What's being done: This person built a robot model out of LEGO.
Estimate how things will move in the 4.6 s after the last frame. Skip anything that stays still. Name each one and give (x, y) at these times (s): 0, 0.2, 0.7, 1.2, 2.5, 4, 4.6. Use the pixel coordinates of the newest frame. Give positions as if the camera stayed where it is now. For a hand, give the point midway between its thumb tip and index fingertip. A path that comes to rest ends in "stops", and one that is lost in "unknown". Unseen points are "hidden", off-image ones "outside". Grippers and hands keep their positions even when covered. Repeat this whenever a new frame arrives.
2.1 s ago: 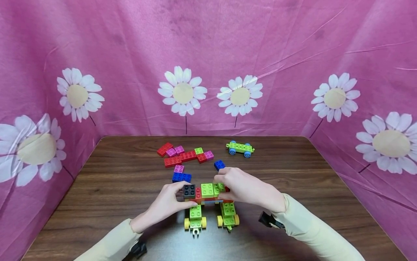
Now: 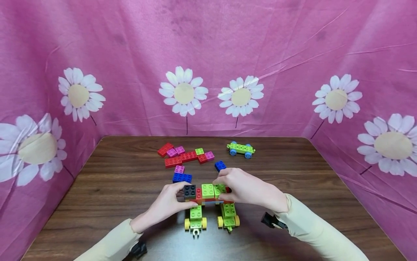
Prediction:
right hand: (219, 195) (220, 195) (219, 195) (220, 197) (226, 170) stops

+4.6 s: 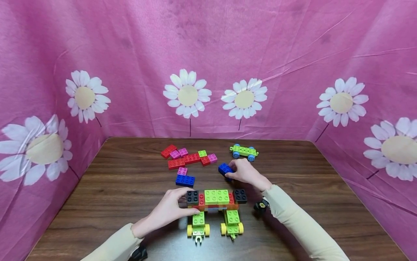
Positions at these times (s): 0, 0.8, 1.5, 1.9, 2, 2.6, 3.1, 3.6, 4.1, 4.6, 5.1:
blue 2x4 brick: (226, 170) (224, 164) (219, 180) (217, 189) (216, 189) stops
right hand: (231, 173) (229, 169) (224, 186) (221, 193) stops

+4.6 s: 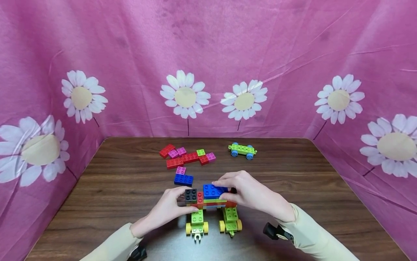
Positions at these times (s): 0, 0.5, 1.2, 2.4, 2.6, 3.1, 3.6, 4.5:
blue 2x4 brick: (184, 180) (184, 180) (184, 180) (184, 179) (183, 180) (181, 179) (180, 174) (196, 167)
left hand: (202, 204) (202, 204) (197, 202) (181, 179) (182, 180) (179, 180) (177, 175) (193, 169)
right hand: (218, 194) (218, 194) (227, 192) stops

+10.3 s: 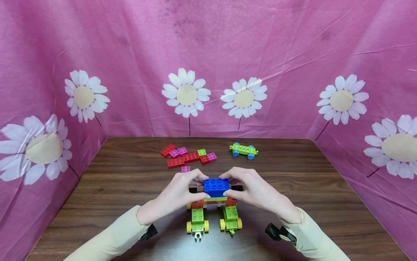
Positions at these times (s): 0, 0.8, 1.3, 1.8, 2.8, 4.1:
red 2x4 brick: (176, 162) (176, 162) (176, 162) (176, 162) (177, 162) (182, 155)
left hand: (213, 191) (213, 192) (211, 192) (178, 163) (176, 164) (181, 158)

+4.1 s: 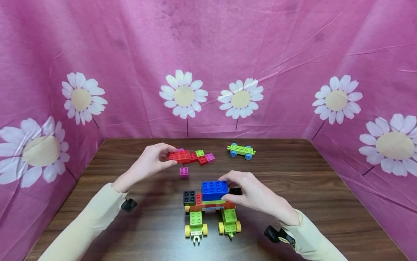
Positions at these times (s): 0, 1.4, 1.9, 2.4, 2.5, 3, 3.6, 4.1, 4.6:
red 2x4 brick: (180, 156) (204, 184) stops
left hand: (179, 158) (205, 187) (205, 188) stops

